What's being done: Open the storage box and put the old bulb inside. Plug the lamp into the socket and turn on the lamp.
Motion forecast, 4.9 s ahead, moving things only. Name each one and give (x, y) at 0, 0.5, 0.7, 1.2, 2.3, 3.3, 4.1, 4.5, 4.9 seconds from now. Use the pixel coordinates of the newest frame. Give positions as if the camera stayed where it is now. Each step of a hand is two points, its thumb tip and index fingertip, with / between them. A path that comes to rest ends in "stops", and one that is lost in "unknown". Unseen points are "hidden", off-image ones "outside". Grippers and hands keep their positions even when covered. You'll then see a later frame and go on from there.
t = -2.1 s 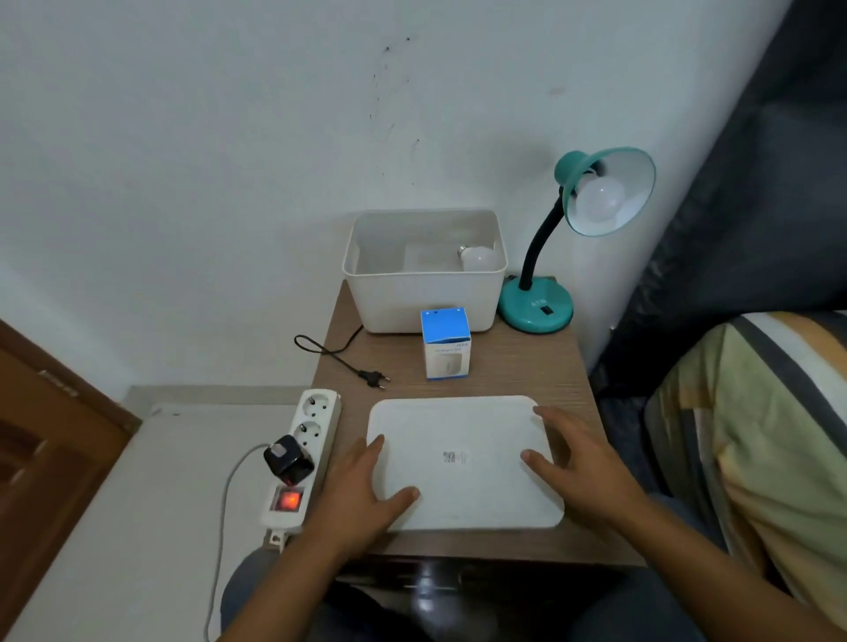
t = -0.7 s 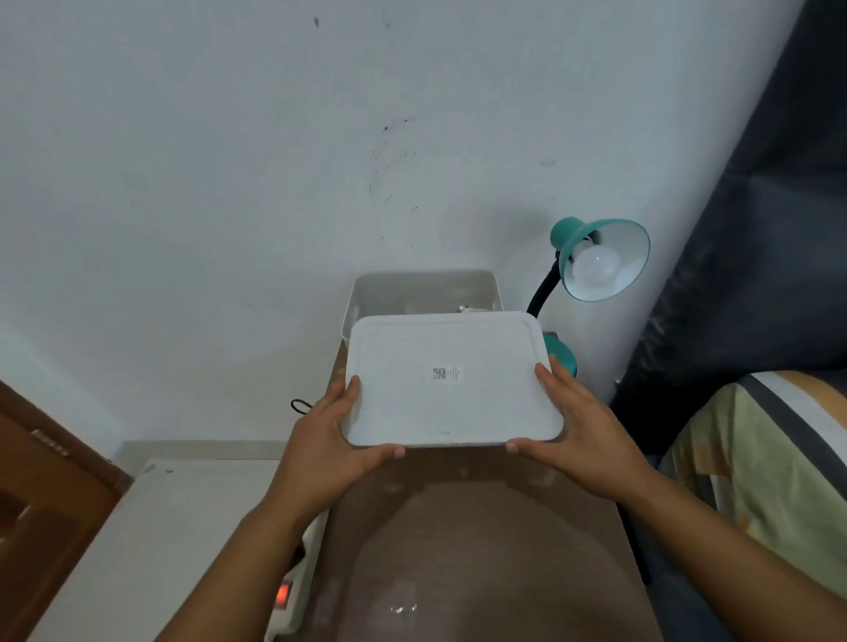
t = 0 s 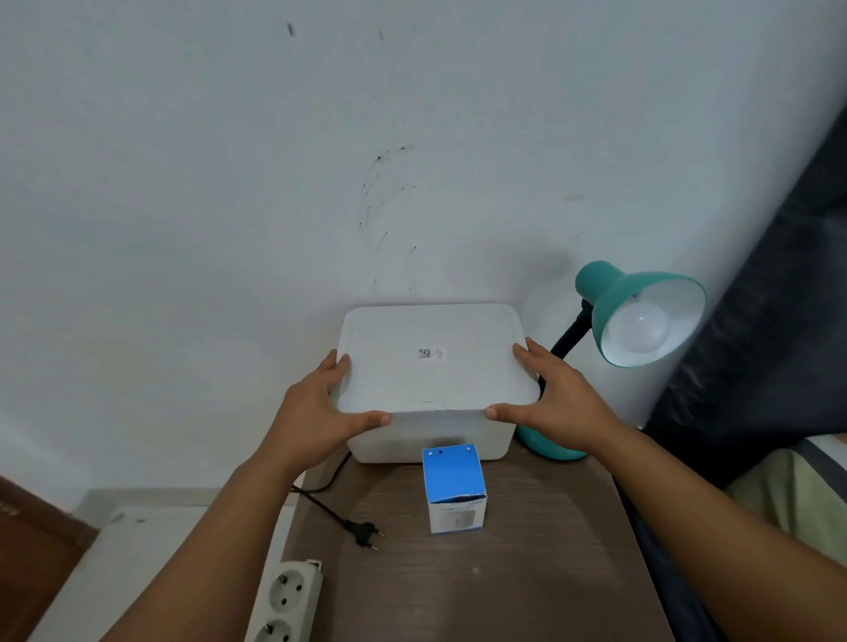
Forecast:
black lamp plug: (363, 533) (363, 533) (363, 533) (363, 533) (363, 533) (365, 529) (305, 566) (292, 572) (286, 586)
left hand: (389, 415)/(343, 348) (384, 413)/(341, 349) (382, 413)/(342, 351) (378, 416)/(340, 354) (253, 568)/(248, 521) (265, 617)/(267, 574) stops
right hand: (486, 412)/(516, 340) (481, 414)/(512, 344) (480, 411)/(511, 343) (475, 411)/(506, 344) (418, 501)/(414, 456) (351, 542)/(356, 516) (293, 582)/(277, 559) (281, 585)/(268, 573) (287, 589)/(270, 582)

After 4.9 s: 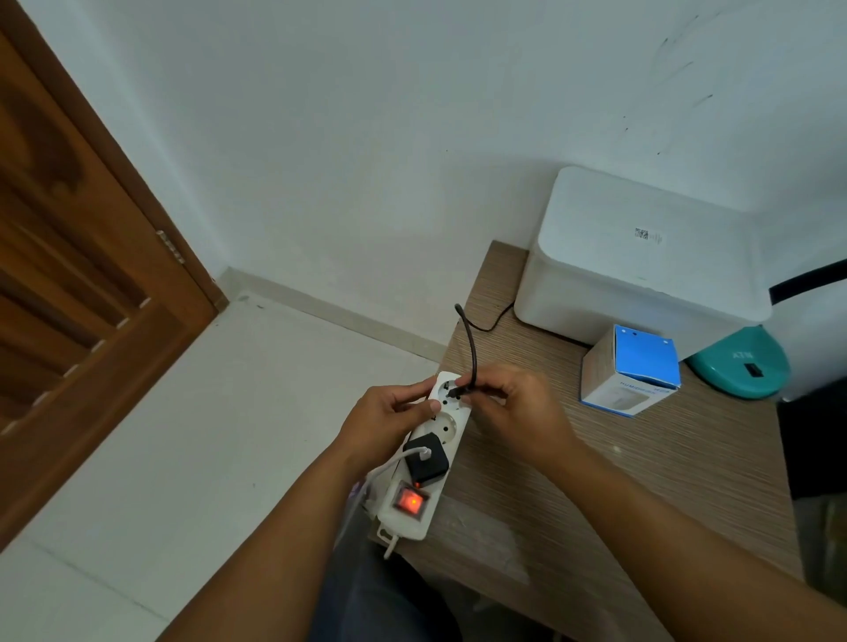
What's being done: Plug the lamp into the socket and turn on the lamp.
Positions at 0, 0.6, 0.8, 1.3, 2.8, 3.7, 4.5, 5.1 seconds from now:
left hand: (436, 405)/(443, 378) (437, 404)/(443, 377) (438, 404)/(443, 377) (423, 387)/(429, 369) (736, 425)/(729, 362) (742, 444)/(729, 364) (751, 436)/(735, 362) (762, 434)/(741, 361)
right hand: (465, 393)/(452, 382) (458, 394)/(447, 388) (456, 393)/(447, 381) (488, 405)/(476, 376) (743, 409)/(771, 371) (739, 406)/(773, 363) (746, 407)/(765, 370) (739, 407)/(761, 369)

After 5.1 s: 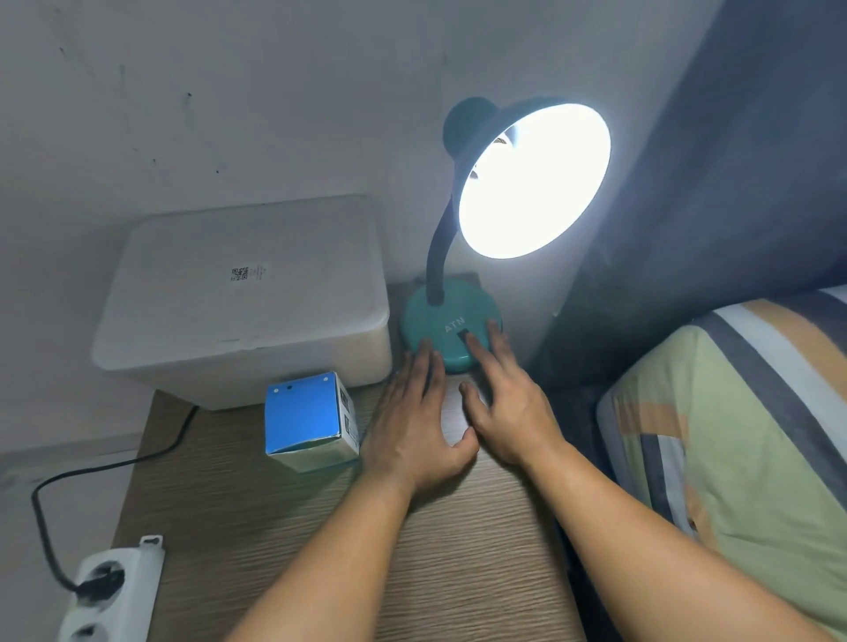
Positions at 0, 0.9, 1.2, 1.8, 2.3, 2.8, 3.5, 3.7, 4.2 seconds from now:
left hand: (478, 412)/(438, 342) (479, 413)/(440, 341) (476, 413)/(439, 343) (477, 415)/(438, 343) (475, 413)/(438, 344) (474, 414)/(437, 344) (473, 415)/(436, 347) (474, 419)/(436, 346) (476, 419)/(445, 368)
right hand: (465, 383)/(470, 332) (466, 384)/(472, 329) (466, 383)/(471, 332) (466, 382)/(472, 330) (466, 382)/(472, 330) (467, 380)/(468, 329) (471, 384)/(468, 330) (470, 379)/(467, 327) (481, 393)/(499, 348)

